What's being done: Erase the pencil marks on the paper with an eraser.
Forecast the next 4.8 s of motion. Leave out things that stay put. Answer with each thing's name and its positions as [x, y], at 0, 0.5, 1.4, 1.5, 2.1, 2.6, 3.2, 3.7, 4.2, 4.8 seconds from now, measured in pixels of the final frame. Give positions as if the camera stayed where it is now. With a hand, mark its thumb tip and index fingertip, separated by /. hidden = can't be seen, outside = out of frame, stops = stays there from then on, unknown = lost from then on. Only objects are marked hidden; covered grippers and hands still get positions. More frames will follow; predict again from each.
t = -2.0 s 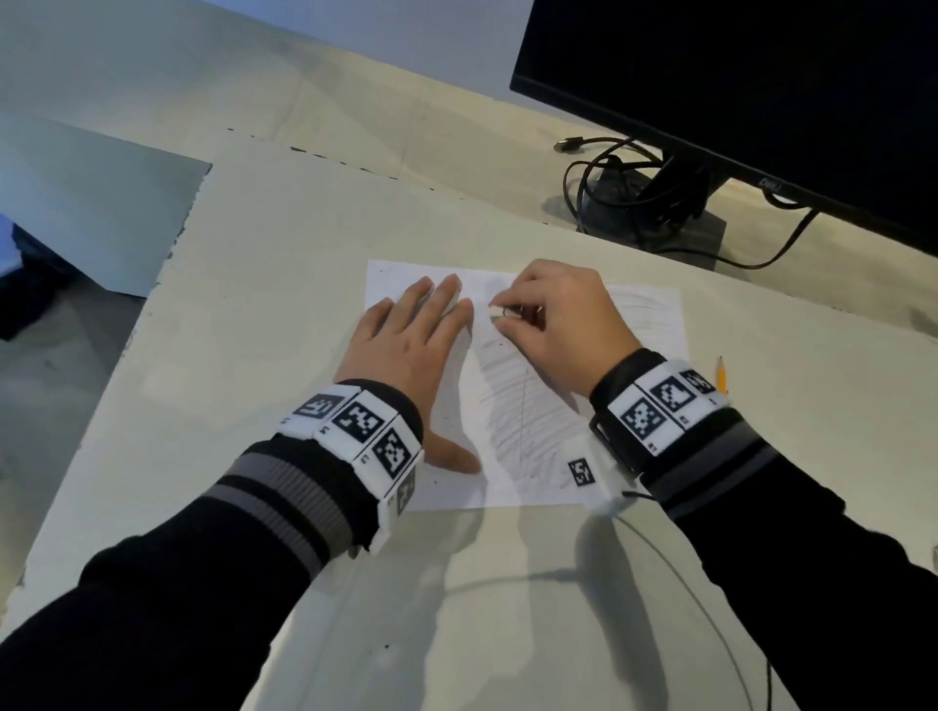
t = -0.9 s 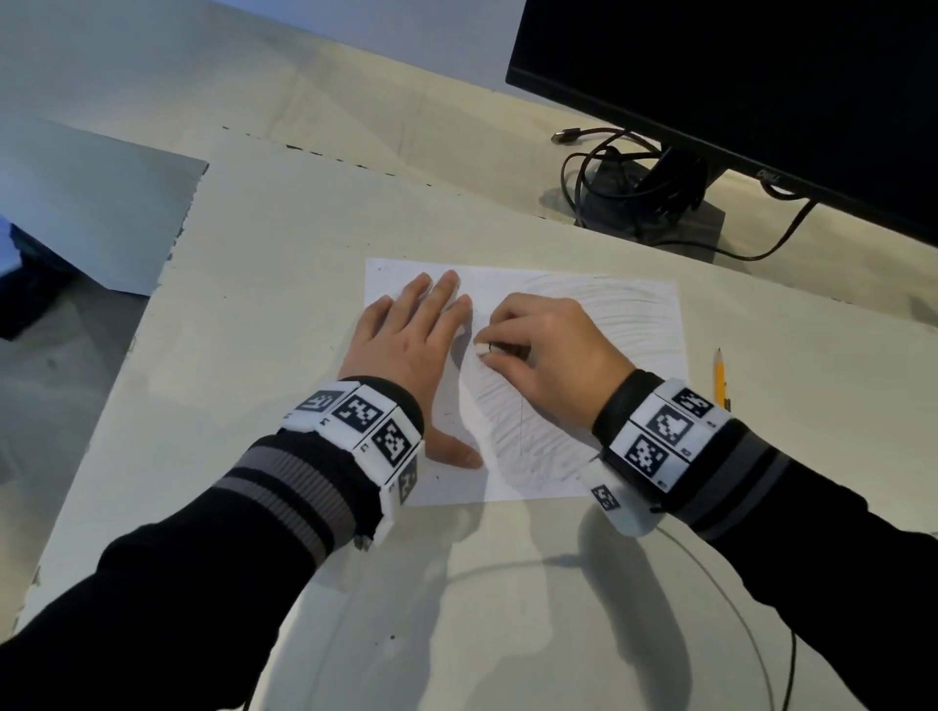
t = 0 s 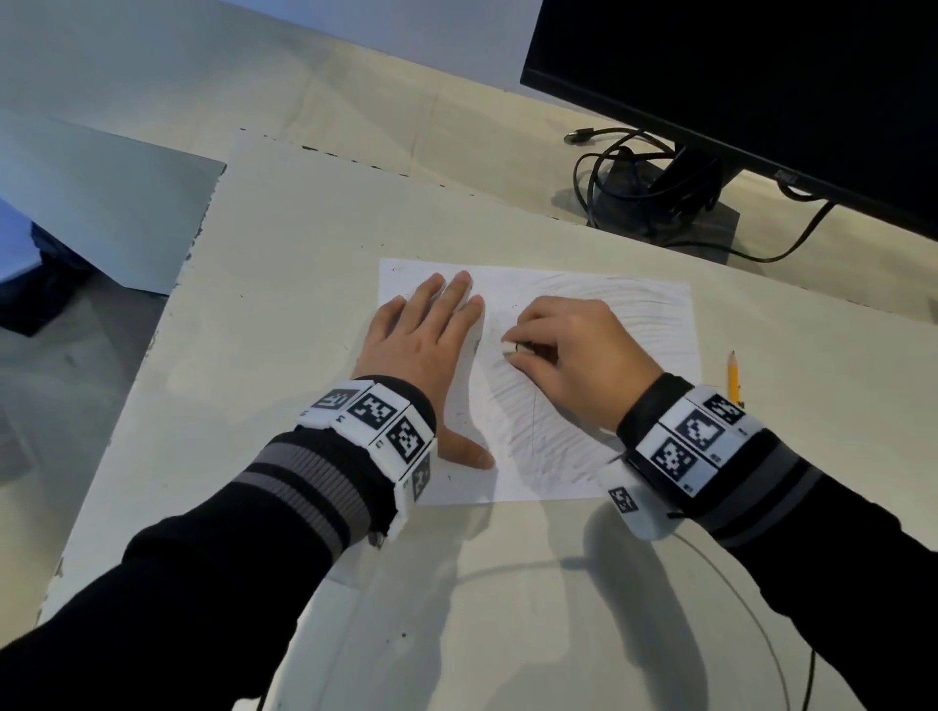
small white eraser: [510, 347] [502, 328] [504, 346] [497, 377] [493, 364] [508, 369] [514, 376] [523, 353] [513, 384] [515, 395]
right hand: [511, 351]/[507, 345] [503, 332]/[497, 327] [505, 353]/[500, 344] [497, 387]/[492, 377] [495, 370]/[493, 366] [507, 371]/[502, 364] [513, 384]/[508, 375] [523, 357]/[521, 350] [516, 391]/[506, 380] [518, 406]/[512, 394]

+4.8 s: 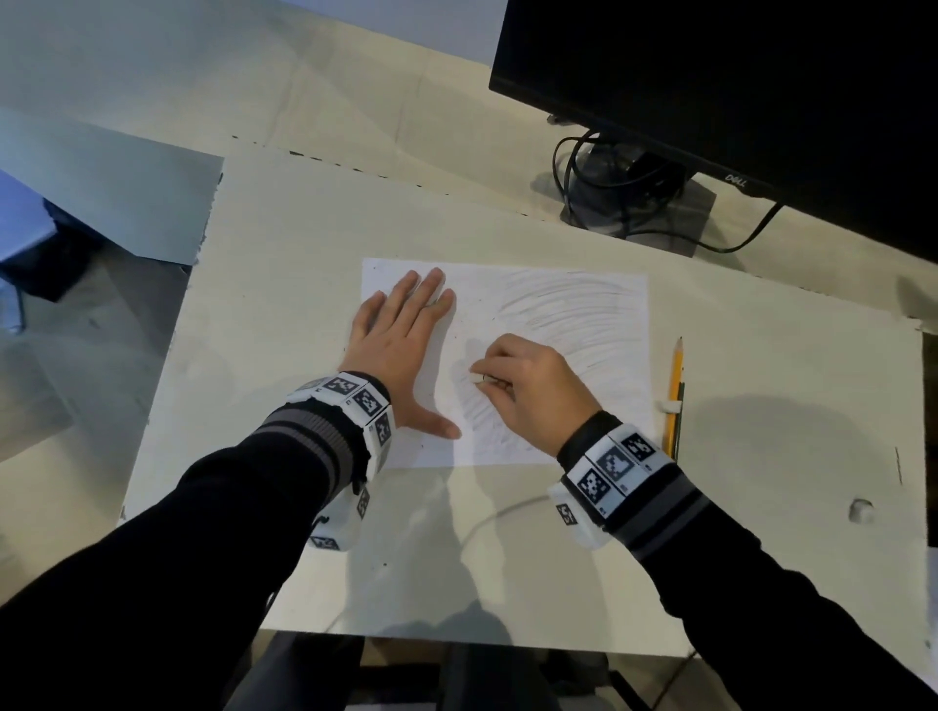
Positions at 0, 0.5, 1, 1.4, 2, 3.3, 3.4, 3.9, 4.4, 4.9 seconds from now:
small white eraser: [479, 378] [489, 345] [487, 377] [493, 355] [482, 382] [462, 391] [466, 378] [464, 411] [467, 398] [470, 438]
left hand: [463, 431]/[445, 285] [459, 433]/[454, 301] [460, 435]/[457, 301] [462, 433]/[456, 304] [460, 414]/[456, 323] [459, 417]/[452, 333] [459, 419]/[452, 334] [461, 423]/[451, 334] [459, 450]/[452, 331] [458, 457]/[452, 331]
right hand: [481, 387]/[476, 377] [488, 351]/[488, 341] [488, 385]/[486, 374] [494, 361]/[492, 353] [485, 388]/[480, 378] [462, 396]/[459, 382] [464, 383]/[463, 369] [465, 417]/[459, 405] [469, 406]/[464, 398] [474, 444]/[465, 436]

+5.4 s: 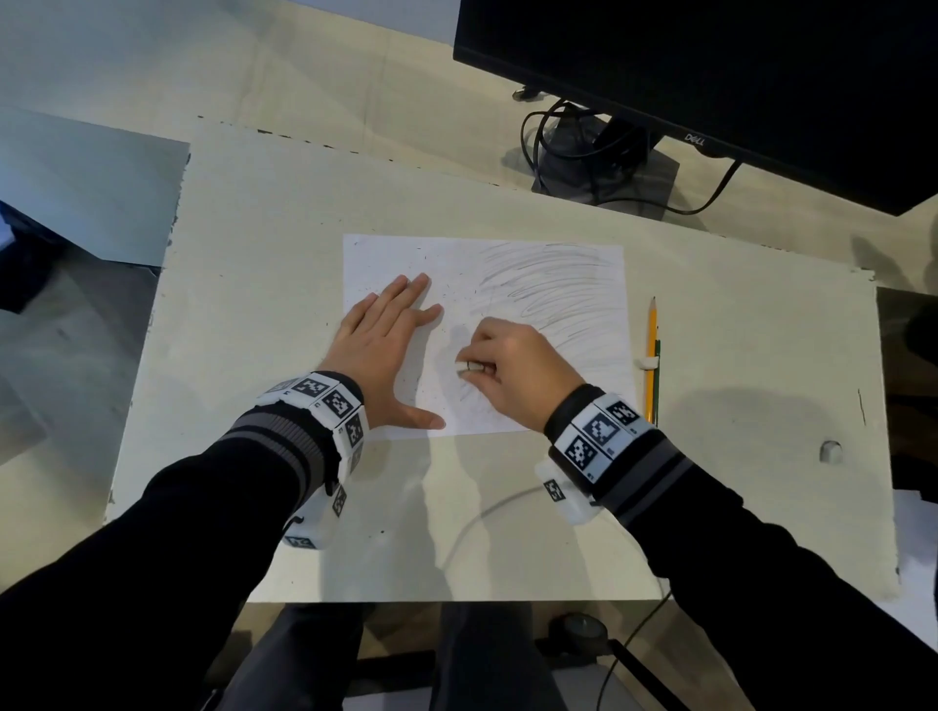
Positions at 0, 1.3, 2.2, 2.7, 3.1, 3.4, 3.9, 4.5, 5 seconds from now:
small white eraser: [465, 367] [477, 395] [467, 416] [478, 423] [470, 419] [482, 356] [471, 388] [474, 366] [479, 370]
left hand: [446, 423]/[434, 302] [454, 401]/[436, 301] [452, 403]/[434, 301] [452, 404]/[433, 302] [451, 402]/[434, 303] [454, 410]/[438, 296] stops
right hand: [462, 373]/[457, 364] [477, 398]/[479, 402] [471, 420]/[471, 415] [481, 426]/[477, 423] [473, 427]/[470, 422] [475, 361]/[479, 357] [474, 397]/[466, 388] [479, 372]/[474, 362] [482, 375]/[478, 365]

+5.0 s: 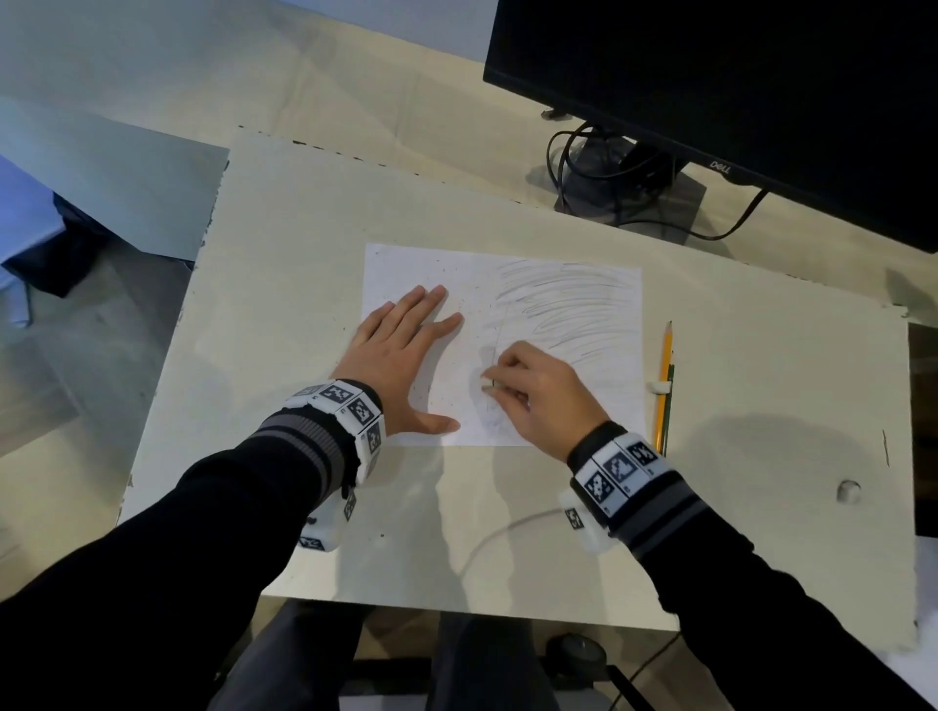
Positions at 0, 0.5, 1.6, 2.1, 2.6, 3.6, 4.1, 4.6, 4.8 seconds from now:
small white eraser: [488, 383] [484, 355] [488, 318] [490, 297] [505, 267] [488, 266] [510, 284] [503, 270] [504, 299]
left hand: [459, 422]/[455, 308] [458, 425]/[455, 307] [460, 423]/[458, 303] [468, 419]/[464, 283] [492, 378]/[463, 280] [492, 375]/[461, 270] [491, 375]/[465, 268] stops
right hand: [491, 388]/[488, 378] [488, 360]/[483, 351] [492, 323]/[483, 317] [489, 304]/[489, 300] [501, 270]/[504, 275] [487, 267]/[485, 267] [506, 283]/[503, 275] [502, 270]/[500, 262] [501, 299]/[495, 291]

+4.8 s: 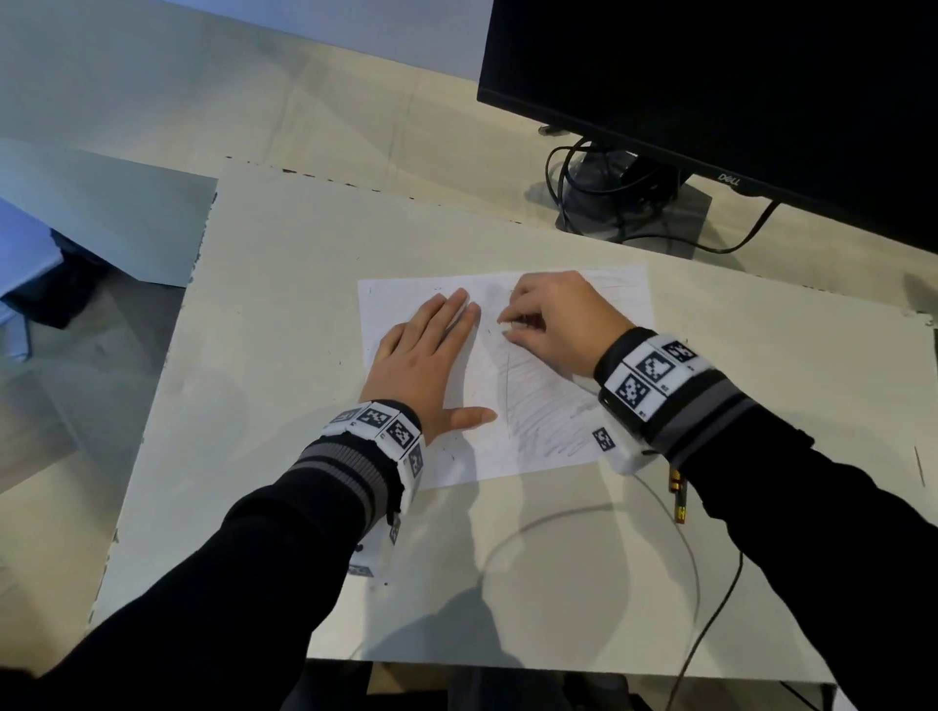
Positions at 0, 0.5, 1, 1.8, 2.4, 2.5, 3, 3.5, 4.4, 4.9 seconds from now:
small white eraser: [507, 325] [503, 312] [501, 341] [505, 349] [504, 369] [501, 390] [497, 384] [505, 383] [504, 403] [506, 443]
left hand: [494, 406]/[469, 297] [494, 405]/[467, 298] [496, 407]/[469, 298] [486, 418]/[475, 302] [484, 420]/[473, 304] [481, 430]/[472, 305] [479, 437]/[472, 304] stops
right hand: [504, 325]/[497, 317] [500, 316]/[499, 311] [498, 345]/[496, 337] [505, 354]/[506, 356] [504, 376]/[506, 378] [500, 397]/[501, 396] [501, 392]/[500, 391] [506, 390]/[503, 386] [503, 410]/[503, 409] [508, 446]/[510, 447]

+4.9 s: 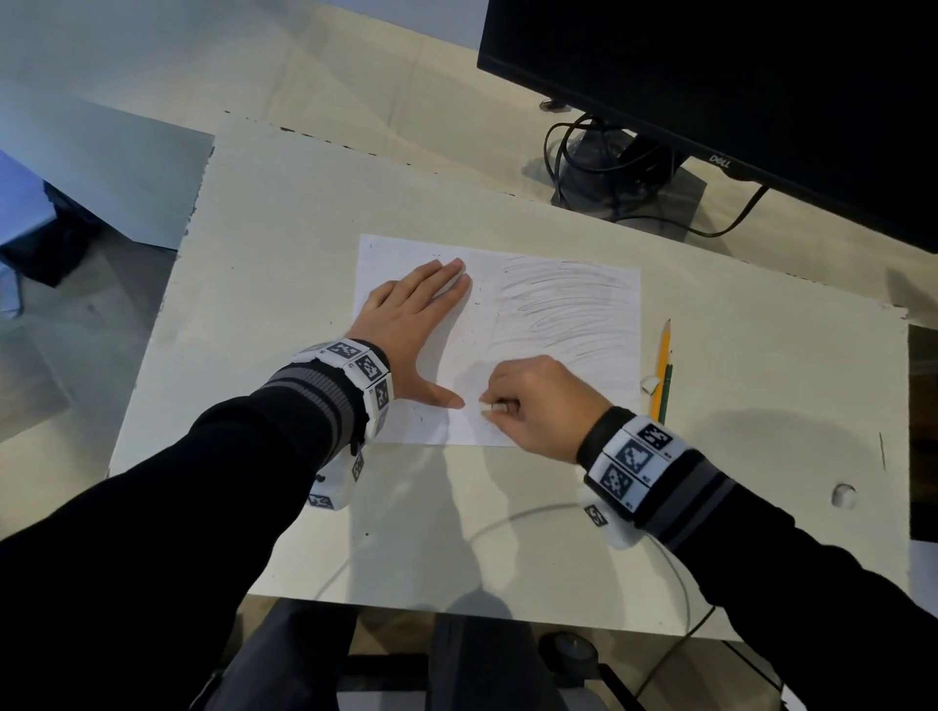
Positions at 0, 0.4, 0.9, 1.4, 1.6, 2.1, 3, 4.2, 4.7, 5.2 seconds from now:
small white eraser: [488, 408] [485, 379] [500, 328] [489, 345] [496, 323] [510, 297] [503, 299] [503, 273] [498, 251] [518, 246]
right hand: [490, 410]/[492, 412] [487, 385]/[481, 380] [496, 331]/[495, 325] [487, 349]/[482, 341] [494, 327]/[492, 320] [507, 303]/[506, 297] [501, 300]/[501, 298] [499, 273]/[499, 270] [497, 254]/[496, 253] [515, 244]/[515, 248]

